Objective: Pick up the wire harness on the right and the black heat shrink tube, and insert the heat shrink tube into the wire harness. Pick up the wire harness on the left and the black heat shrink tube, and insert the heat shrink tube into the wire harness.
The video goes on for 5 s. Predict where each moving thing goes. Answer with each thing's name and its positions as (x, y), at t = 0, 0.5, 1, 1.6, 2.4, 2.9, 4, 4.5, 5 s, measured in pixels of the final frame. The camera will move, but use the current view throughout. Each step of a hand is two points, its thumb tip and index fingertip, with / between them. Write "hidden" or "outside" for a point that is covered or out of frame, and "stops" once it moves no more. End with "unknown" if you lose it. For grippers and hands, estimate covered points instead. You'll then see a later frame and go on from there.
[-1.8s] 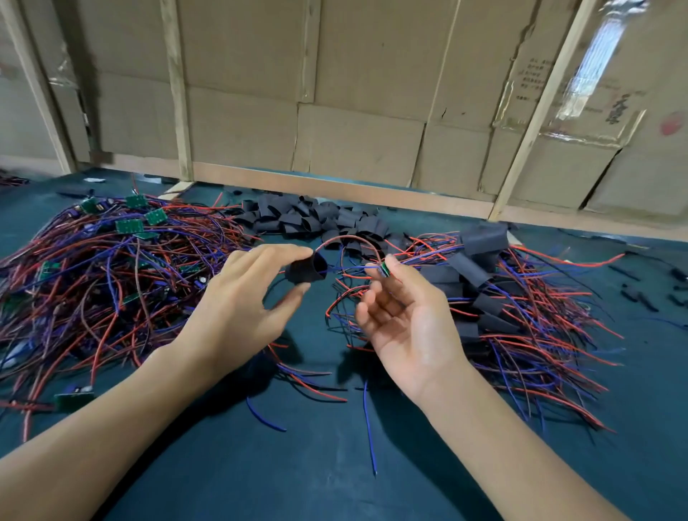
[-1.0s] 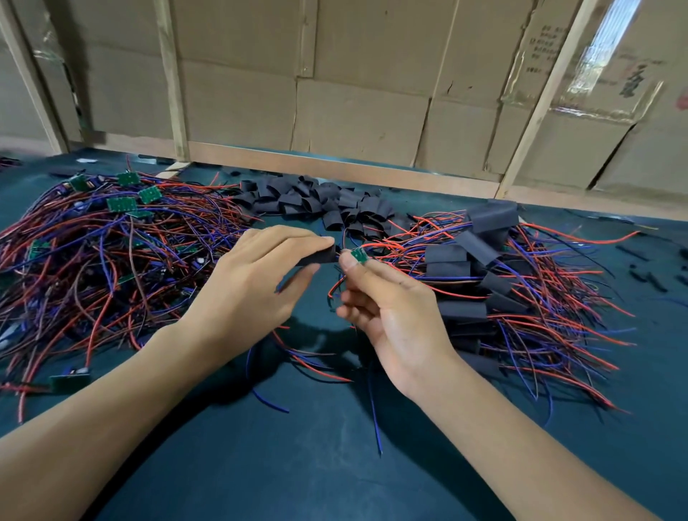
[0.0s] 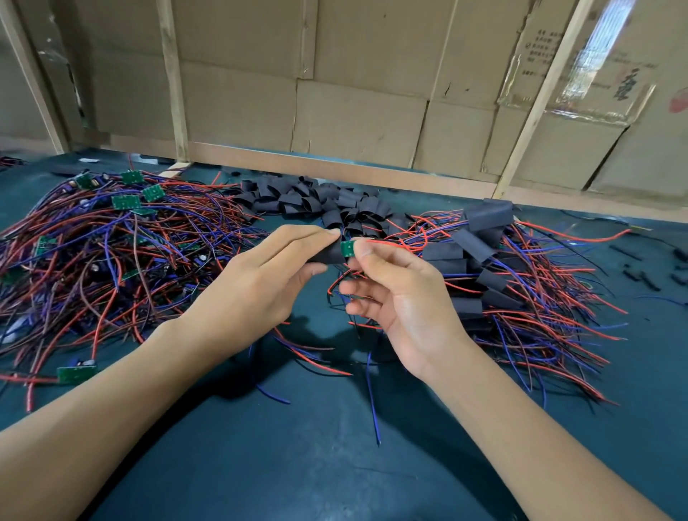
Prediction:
wire harness with small green circuit board: (349, 249) (344, 256) (348, 246) (463, 185) (491, 229) (505, 250) stops
black heat shrink tube: (330, 252) (336, 257) (346, 246) (461, 184) (489, 228) (504, 250) stops
left hand: (317, 264)/(327, 228) (318, 267)/(332, 234) (309, 256)/(334, 222) (299, 245)/(299, 208) (298, 262)/(305, 239) (270, 267)/(252, 257) (300, 212)/(305, 211) (308, 236)/(326, 211) (316, 242)/(314, 229)
right hand: (352, 250)/(350, 251) (344, 256)/(344, 253) (340, 256)/(346, 245) (462, 193)/(470, 199) (539, 197)/(548, 225) (326, 288)/(360, 309) (295, 323)/(321, 328) stops

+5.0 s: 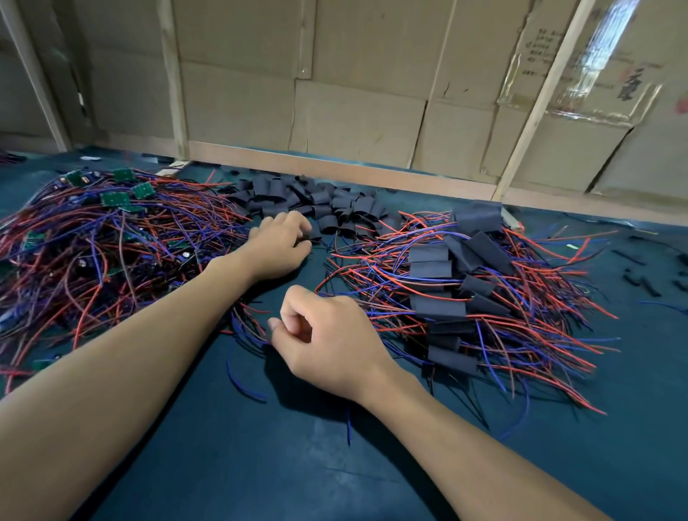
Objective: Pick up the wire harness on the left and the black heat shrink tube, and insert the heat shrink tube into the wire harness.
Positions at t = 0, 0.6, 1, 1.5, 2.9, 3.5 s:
wire harness with small green circuit board: hidden hidden hidden hidden (260, 259) (311, 167)
black heat shrink tube: hidden (305, 238) (305, 235) (306, 228) (351, 247) (341, 239)
left hand: (307, 242)/(306, 229) (309, 243)/(309, 234) (311, 241)/(304, 216) (311, 241)/(300, 201) (272, 259)/(293, 226) (315, 159)/(335, 131)
right hand: (275, 320)/(300, 325) (275, 319)/(299, 325) (279, 313)/(308, 321) (291, 303)/(323, 317) (361, 236)/(336, 235) (332, 254)/(341, 223)

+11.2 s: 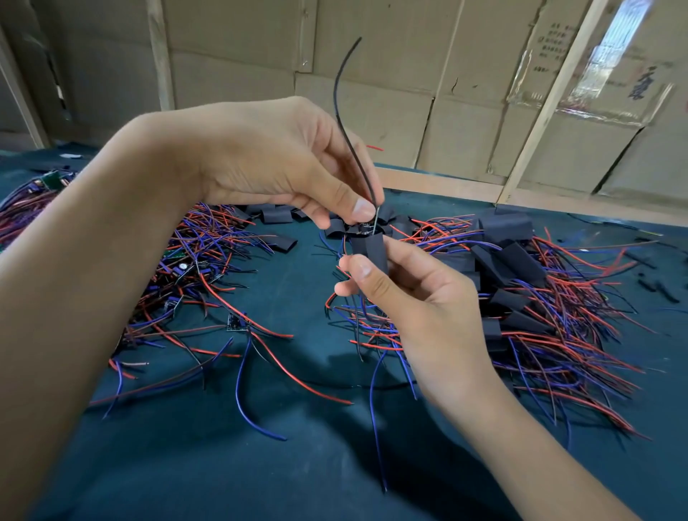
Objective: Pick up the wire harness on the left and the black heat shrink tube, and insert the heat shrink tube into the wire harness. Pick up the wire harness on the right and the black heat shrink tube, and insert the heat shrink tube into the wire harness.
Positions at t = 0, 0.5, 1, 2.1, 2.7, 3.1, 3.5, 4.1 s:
wire harness with small green circuit board: hidden (372, 237) (541, 183) hidden hidden (532, 266) stops
black heat shrink tube: (369, 252) (376, 253) (553, 198) (530, 266) stops
wire harness with small green circuit board: hidden hidden hidden hidden (191, 213) (359, 309) (349, 324) (373, 299)
right hand: (365, 266)/(354, 246) (368, 264)/(361, 242) (524, 193)/(550, 163) (451, 296)/(419, 250) (430, 256)/(429, 226) (363, 311)/(353, 240) (376, 332)/(319, 258) (423, 253)/(365, 225)

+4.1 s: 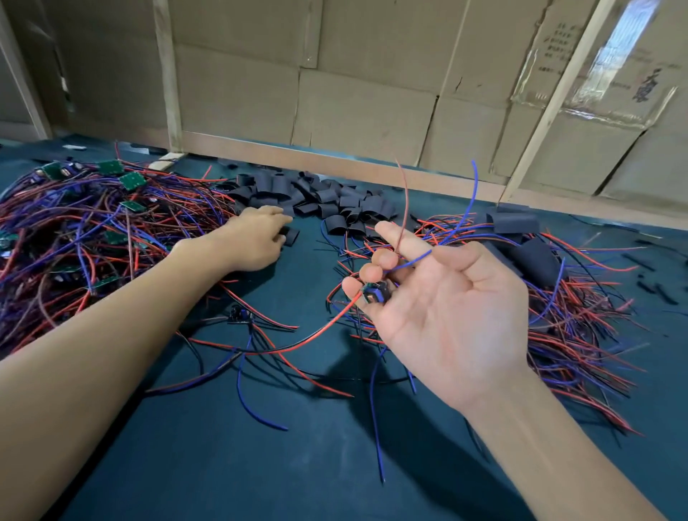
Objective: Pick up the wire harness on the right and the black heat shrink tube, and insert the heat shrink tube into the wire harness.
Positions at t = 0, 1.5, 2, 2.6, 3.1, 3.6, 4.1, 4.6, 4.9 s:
wire harness with small green circuit board: (375, 292) (399, 304) (404, 321) (406, 321) (372, 332) (362, 265) (346, 268) (349, 268) (351, 267)
black heat shrink tube: (288, 235) (303, 250) (314, 256) (310, 253) (289, 232) (273, 232) (317, 263) stops
left hand: (278, 238)/(284, 217) (309, 272)/(307, 231) (320, 272)/(318, 227) (312, 267)/(312, 229) (279, 239)/(290, 223) (274, 248)/(275, 209) (315, 275)/(327, 234) (319, 275)/(332, 225) (320, 276)/(332, 228)
right hand: (426, 247)/(369, 219) (388, 238)/(364, 283) (382, 254)/(385, 298) (380, 260)/(382, 306) (342, 273)/(319, 295) (366, 270)/(358, 282) (360, 272)/(352, 268) (369, 273)/(353, 262) (373, 275)/(355, 263)

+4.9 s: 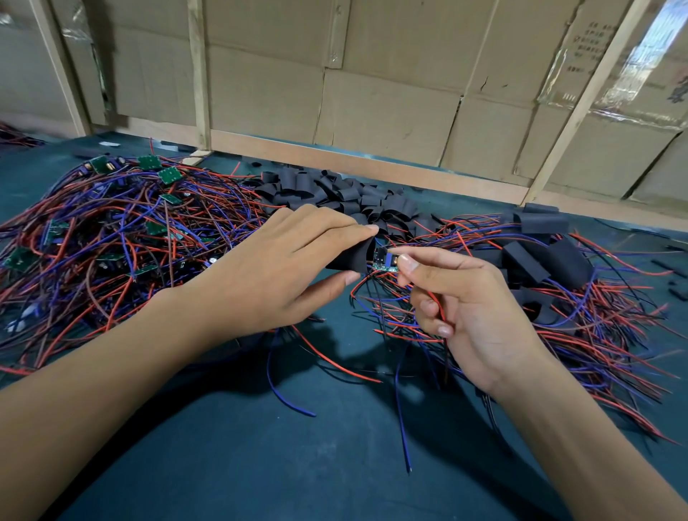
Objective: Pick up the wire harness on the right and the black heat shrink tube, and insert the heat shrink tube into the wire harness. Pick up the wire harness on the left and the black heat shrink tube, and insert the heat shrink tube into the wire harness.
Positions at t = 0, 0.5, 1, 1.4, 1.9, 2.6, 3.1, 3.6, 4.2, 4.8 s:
wire harness with small green circuit board: (384, 261) (383, 263) (383, 265) (374, 259) (517, 219) (511, 231) stops
black heat shrink tube: (354, 256) (362, 260) (372, 266) (370, 259) (517, 219) (511, 231) stops
wire harness with small green circuit board: (268, 305) (268, 305) (268, 305) (268, 305) (268, 305) (295, 266) (367, 259) (386, 315) (425, 288) (434, 288)
left hand: (351, 270)/(363, 224) (359, 270)/(369, 228) (367, 273)/(377, 233) (359, 272)/(376, 229) (261, 254)/(240, 216) (297, 276)/(317, 255) (355, 258)/(387, 216) (335, 259)/(357, 246) (335, 210)/(379, 203) (335, 216)/(348, 214)
right hand: (404, 269)/(385, 258) (393, 267)/(390, 260) (389, 265)/(394, 267) (368, 277)/(370, 266) (537, 216)/(537, 212) (429, 252)/(432, 218) (379, 262)/(366, 261) (350, 289)/(364, 309) (417, 250)/(402, 263) (426, 248)/(411, 258)

